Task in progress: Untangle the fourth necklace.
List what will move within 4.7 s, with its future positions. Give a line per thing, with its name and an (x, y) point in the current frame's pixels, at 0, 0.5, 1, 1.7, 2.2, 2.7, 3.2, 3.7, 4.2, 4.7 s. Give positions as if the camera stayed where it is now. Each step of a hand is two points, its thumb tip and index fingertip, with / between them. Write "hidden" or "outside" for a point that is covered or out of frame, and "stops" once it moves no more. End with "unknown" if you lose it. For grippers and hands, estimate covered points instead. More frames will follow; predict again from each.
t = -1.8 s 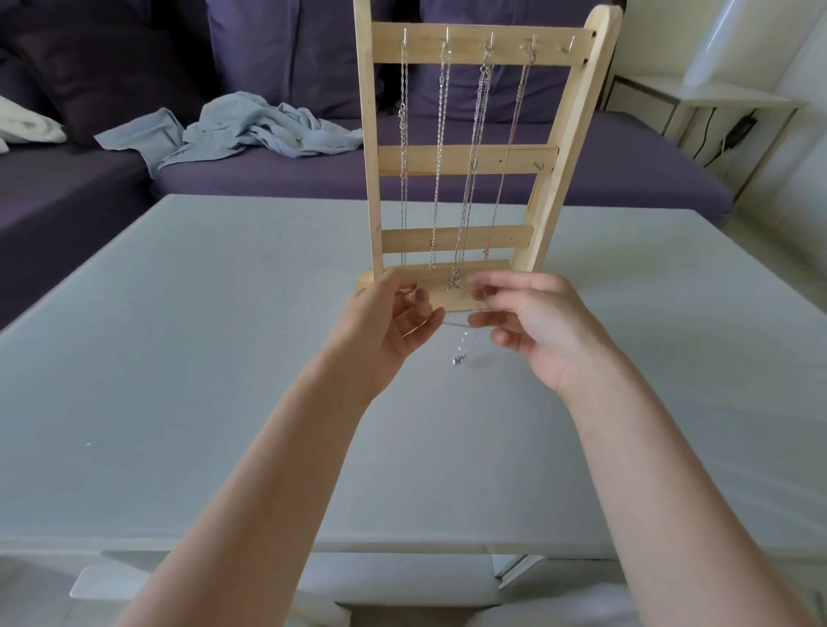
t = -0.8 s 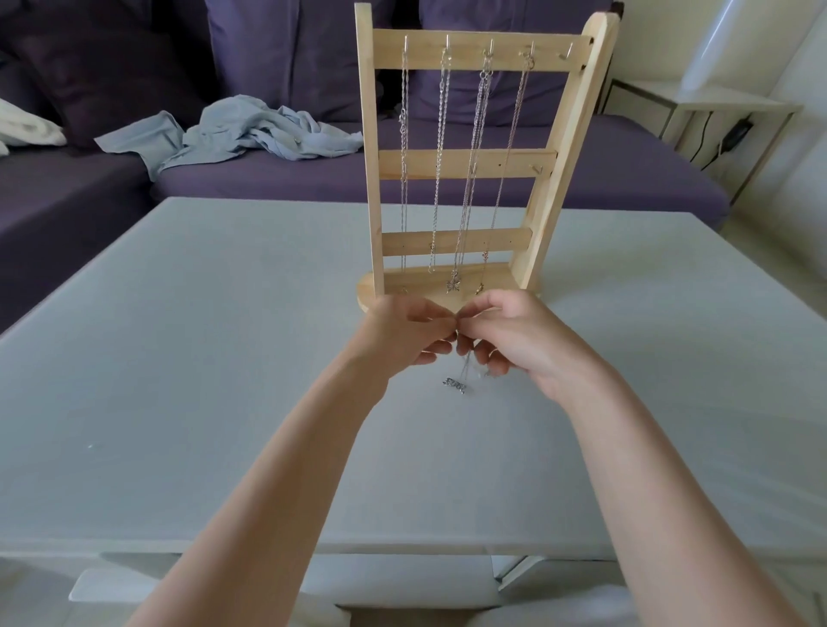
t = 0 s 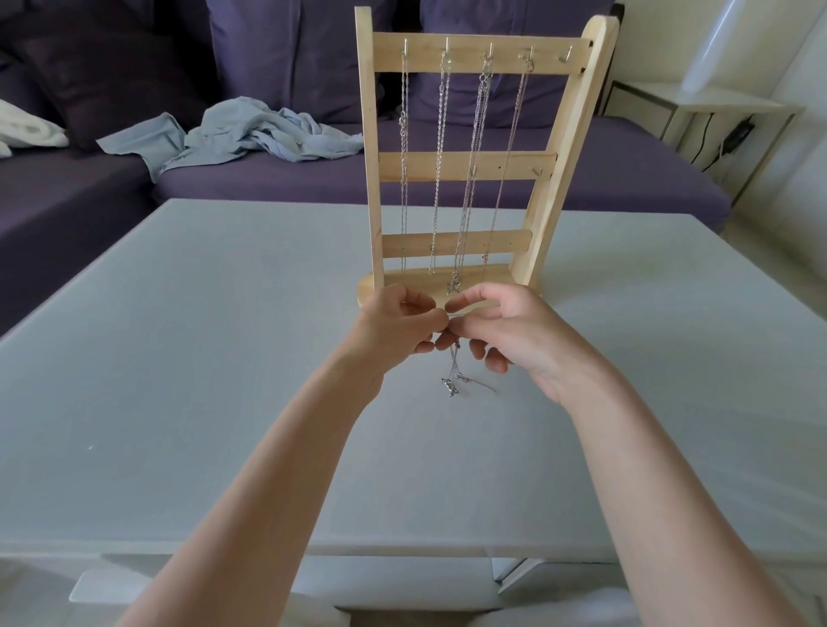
silver necklace with lettered pendant: (455, 359) (440, 347) (453, 356) (459, 367) (448, 358) (441, 359) (429, 354) (434, 354) (441, 348) (452, 348)
left hand: (441, 315)/(437, 309) (438, 309)/(435, 312) (452, 302)/(454, 299) (457, 336)/(455, 306) (449, 322)/(443, 325) (441, 324)/(447, 324) (428, 313)/(423, 307) (431, 316)/(428, 310) (432, 295)/(426, 291) (457, 313)/(441, 287)
right hand: (449, 327)/(445, 311) (439, 315)/(442, 288) (451, 310)/(459, 285) (454, 329)/(465, 303) (451, 320)/(456, 303) (443, 309)/(443, 302) (440, 305)/(437, 304) (447, 299)/(445, 308) (452, 302)/(449, 313) (463, 300)/(475, 291)

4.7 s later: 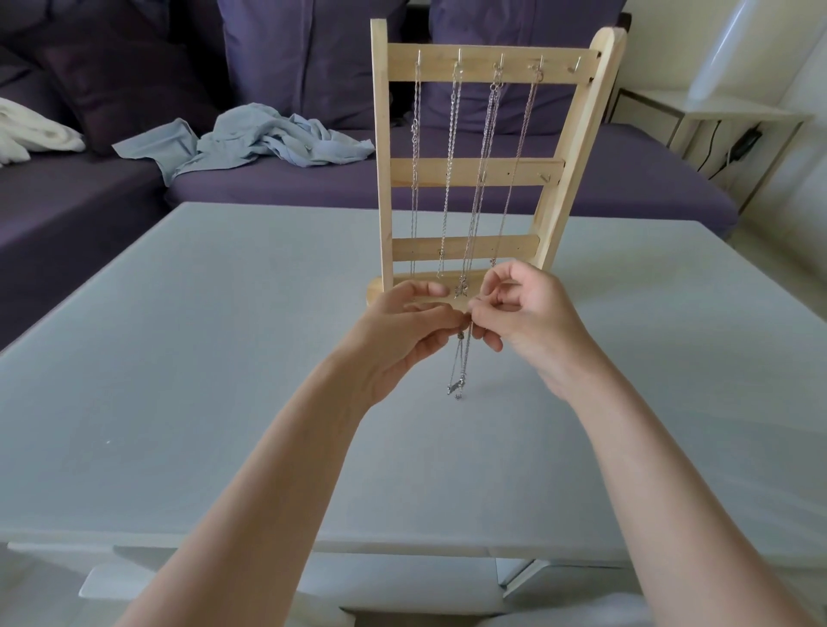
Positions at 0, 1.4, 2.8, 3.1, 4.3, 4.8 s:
silver necklace with lettered pendant: (461, 349) (457, 337) (487, 327) (469, 331) (466, 358) (462, 357)
left hand: (466, 315)/(451, 289) (443, 298)/(449, 302) (478, 240)/(502, 238) (394, 240)/(410, 235) (470, 326)/(468, 343) (451, 323)/(458, 339)
right hand: (472, 303)/(484, 294) (494, 292)/(494, 296) (427, 346)/(438, 318) (469, 343)/(471, 342) (467, 345)/(462, 331) (464, 329)/(461, 311)

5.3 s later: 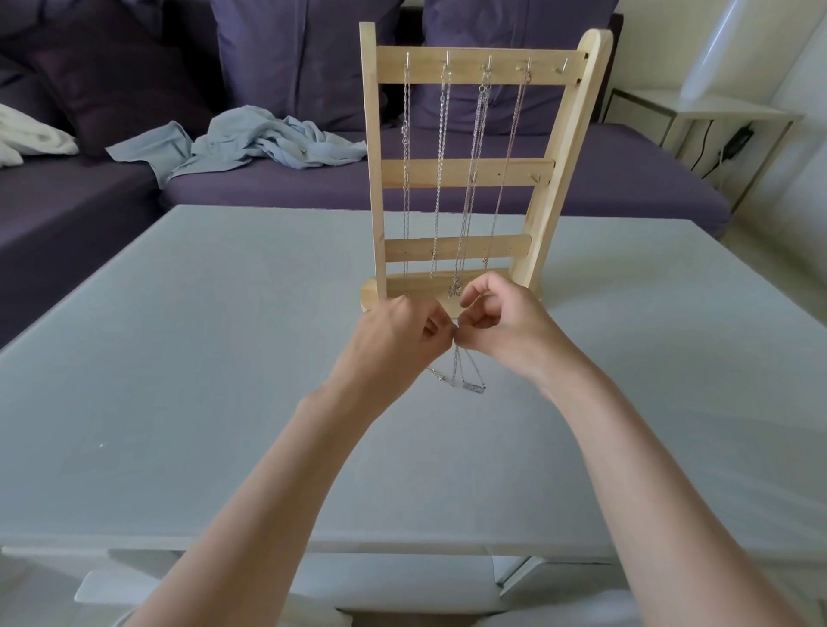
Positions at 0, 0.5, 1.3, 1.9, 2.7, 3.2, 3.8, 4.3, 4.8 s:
silver necklace with lettered pendant: (459, 362) (456, 363) (447, 353) (454, 368) (451, 368) (441, 341) (436, 340) (425, 330) (438, 333)
left hand: (444, 321)/(447, 329) (446, 317)/(446, 323) (441, 318)/(447, 332) (452, 345)/(453, 346) (453, 348)/(450, 349) (440, 310)/(433, 312) (427, 309)/(429, 311) (429, 289)/(423, 306) (433, 311)/(433, 313)
right hand: (449, 335)/(459, 307) (449, 336)/(454, 304) (455, 324)/(460, 298) (456, 343)/(461, 311) (457, 342)/(457, 314) (446, 316)/(461, 286) (422, 305)/(440, 287) (429, 291)/(439, 288) (439, 306)/(456, 294)

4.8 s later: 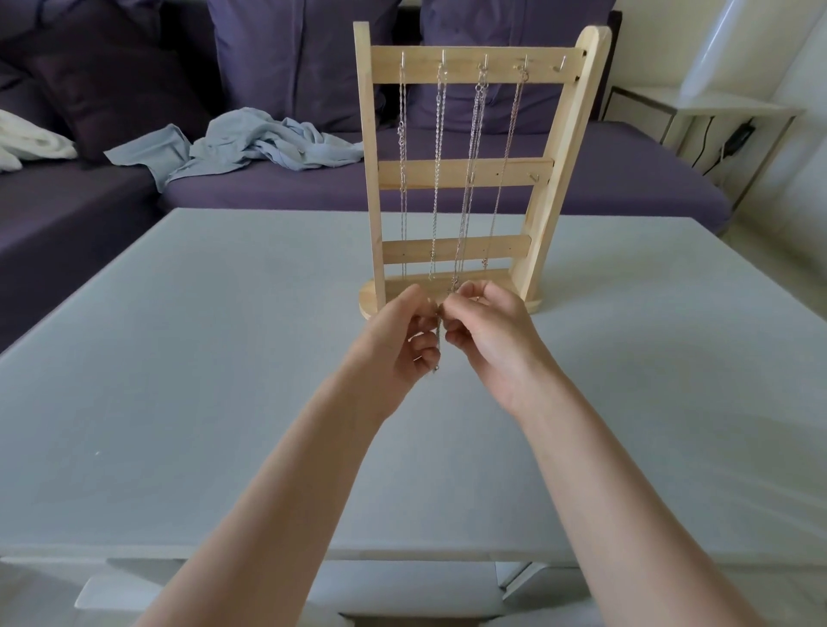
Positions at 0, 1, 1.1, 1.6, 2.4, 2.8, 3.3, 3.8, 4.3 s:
silver necklace with lettered pendant: (437, 336) (454, 341) (452, 358) (454, 342) (453, 343) (464, 342) (446, 352) (448, 354) (428, 358)
left hand: (431, 314)/(431, 316) (394, 244)/(391, 244) (408, 276)/(411, 275) (453, 327)/(456, 335) (448, 333)/(446, 320) (469, 328)/(471, 314) (460, 326)/(474, 338) (466, 341)/(469, 354) (442, 322)/(451, 327)
right hand: (438, 309)/(455, 297) (473, 338)/(480, 331) (472, 338)/(478, 332) (463, 341)/(456, 326) (478, 305)/(464, 316) (470, 307)/(469, 343) (488, 305)/(483, 315) (486, 292)/(495, 299) (482, 295)/(474, 309)

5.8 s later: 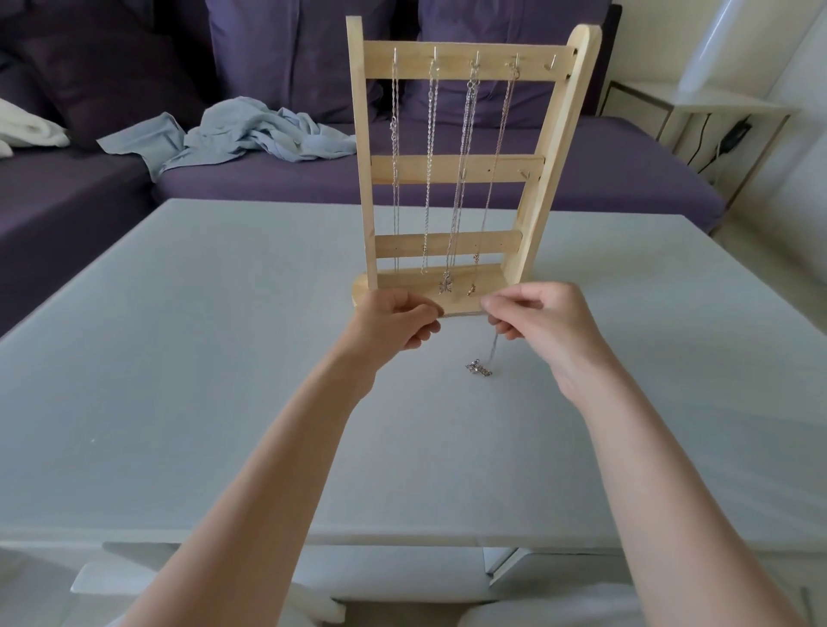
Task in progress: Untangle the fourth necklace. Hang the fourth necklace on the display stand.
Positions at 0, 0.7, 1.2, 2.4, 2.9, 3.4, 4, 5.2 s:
silver necklace with lettered pendant: (492, 331) (465, 336) (472, 334) (468, 349) (519, 283) (557, 206) (550, 167) (534, 191)
left hand: (430, 310)/(444, 313) (450, 307)/(455, 295) (451, 306)/(456, 307) (454, 275)/(454, 289) (531, 130)/(525, 156) (554, 83)/(543, 110) (521, 101)/(530, 130) (520, 142)/(527, 159)
right hand: (485, 301)/(482, 308) (460, 320)/(457, 330) (471, 308)/(466, 314) (480, 265)/(484, 282) (542, 138)/(540, 152) (605, 64)/(596, 72) (564, 49)/(562, 52) (557, 140)/(548, 153)

